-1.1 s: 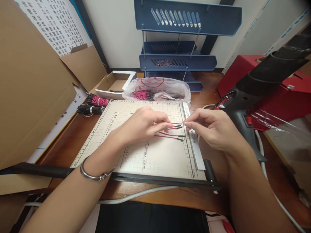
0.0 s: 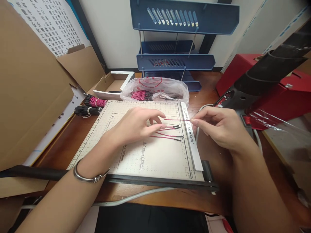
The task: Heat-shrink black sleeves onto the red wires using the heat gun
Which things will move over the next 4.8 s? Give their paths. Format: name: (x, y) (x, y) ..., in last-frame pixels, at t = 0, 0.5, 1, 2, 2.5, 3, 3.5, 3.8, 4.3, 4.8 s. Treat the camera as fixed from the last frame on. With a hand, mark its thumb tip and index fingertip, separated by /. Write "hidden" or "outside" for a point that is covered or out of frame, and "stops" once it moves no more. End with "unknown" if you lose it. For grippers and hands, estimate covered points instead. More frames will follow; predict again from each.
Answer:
red wire with black sleeve: (178, 120) (175, 121) (170, 124) (169, 131) stops
red wire with black sleeve: (168, 129) (168, 129) (168, 129) (168, 129) (168, 129) (169, 122) (170, 120) (172, 121) (171, 123) (170, 126)
left hand: (162, 125)/(164, 122) (164, 123)/(160, 129) (161, 129)/(160, 130) (157, 124)/(157, 127) (160, 128)/(160, 131) (162, 122)/(162, 124) (163, 120)/(162, 123) (166, 124)/(166, 125) (166, 124)/(169, 125) (166, 127)/(168, 130)
right hand: (191, 121)/(192, 125) (184, 121)/(186, 125) (182, 125)/(183, 126) (180, 130)/(182, 131) (179, 127)/(177, 130) (179, 123)/(175, 123) (179, 124)/(175, 123) (177, 122)/(175, 124) (174, 126)/(173, 126) (173, 126)/(172, 128)

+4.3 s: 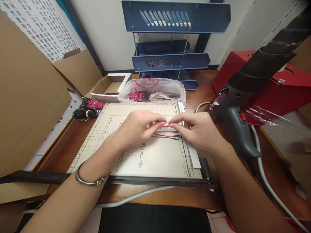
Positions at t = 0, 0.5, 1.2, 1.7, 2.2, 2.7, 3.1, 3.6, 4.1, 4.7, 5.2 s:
red wire with black sleeve: (167, 123) (166, 126) (168, 124) (168, 125) (168, 120) (169, 119) (171, 117) (166, 129) stops
red wire with black sleeve: (164, 127) (164, 127) (164, 127) (164, 127) (164, 127) (164, 127) (164, 127) (164, 127) (165, 126) (167, 121) (168, 118)
left hand: (162, 124)/(166, 125) (163, 126)/(165, 129) (163, 125)/(165, 128) (163, 126)/(165, 129) (163, 122)/(165, 124) (162, 121)/(162, 123) (162, 119)/(159, 125) (158, 125)/(158, 126) (158, 125)/(157, 128) (161, 121)/(160, 122) (160, 119)/(161, 121)
right hand: (171, 125)/(169, 126) (170, 125)/(169, 127) (172, 125)/(171, 127) (173, 126)/(172, 129) (176, 122)/(176, 123) (178, 120)/(177, 122) (181, 119)/(180, 121) (176, 129)/(173, 130) (176, 123)/(174, 126) (176, 122)/(173, 125) (179, 120)/(173, 120)

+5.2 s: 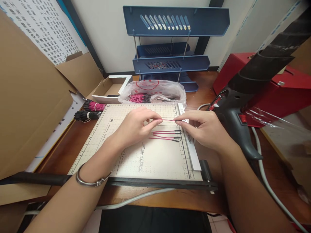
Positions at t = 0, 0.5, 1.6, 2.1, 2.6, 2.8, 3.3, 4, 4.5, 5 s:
red wire with black sleeve: (168, 120) (168, 121) (169, 122) (168, 124) (167, 128) stops
red wire with black sleeve: (167, 137) (167, 137) (167, 137) (167, 137) (167, 137) (167, 137) (166, 138) (167, 123) stops
left hand: (160, 121)/(161, 123) (161, 121)/(161, 124) (160, 124)/(161, 126) (160, 124)/(158, 125) (157, 125)/(157, 127) (158, 127)/(157, 129) (159, 127)/(158, 130) (162, 123)/(162, 126) stops
right hand: (179, 122)/(173, 122) (177, 123)/(177, 126) (180, 122)/(180, 126) (179, 124)/(177, 126) (178, 125)/(176, 126) (178, 127)/(177, 129) (178, 136)/(176, 137) (177, 125)/(175, 125) (175, 126)/(172, 126) (177, 124)/(177, 127)

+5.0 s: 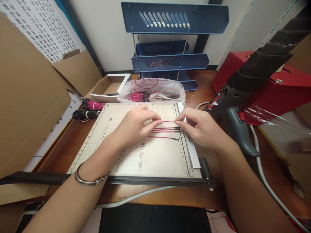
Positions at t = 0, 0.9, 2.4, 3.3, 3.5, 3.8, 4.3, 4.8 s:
right hand: (177, 122)/(176, 126) (178, 126)/(179, 130) (177, 119)/(175, 122) (171, 124)/(166, 124) (171, 123)/(167, 125) (171, 123)/(168, 127) (173, 122)/(169, 125) (175, 121)/(170, 123)

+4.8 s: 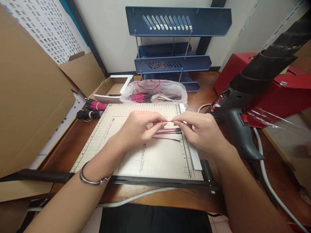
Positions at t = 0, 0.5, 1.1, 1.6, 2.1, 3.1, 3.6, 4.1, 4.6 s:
red wire with black sleeve: (170, 121) (170, 122) (168, 130) stops
red wire with black sleeve: (167, 138) (167, 138) (167, 138) (167, 138) (169, 139) (169, 123) (171, 124) (172, 125) (172, 127)
left hand: (165, 124)/(166, 125) (163, 124)/(166, 126) (164, 125)/(164, 126) (163, 132)/(163, 134) (165, 138)/(164, 140) (165, 123)/(167, 125) (165, 125)/(166, 128) (165, 126)/(167, 127) (164, 128)/(166, 130)
right hand: (177, 122)/(171, 124) (179, 122)/(177, 127) (180, 131)/(179, 134) (180, 135)/(180, 137) (177, 139)/(176, 138) (175, 125)/(173, 126) (178, 123)/(179, 128) (180, 124)/(180, 129) (180, 128)/(180, 132)

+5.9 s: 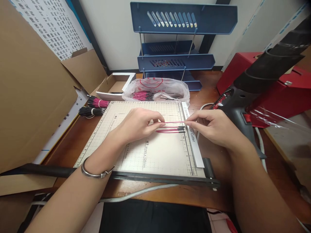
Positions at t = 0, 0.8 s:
red wire with black sleeve: (175, 122) (170, 135)
left hand: (163, 123)/(163, 125) (164, 131)/(163, 132)
right hand: (185, 123)/(186, 126) (178, 134)/(176, 135)

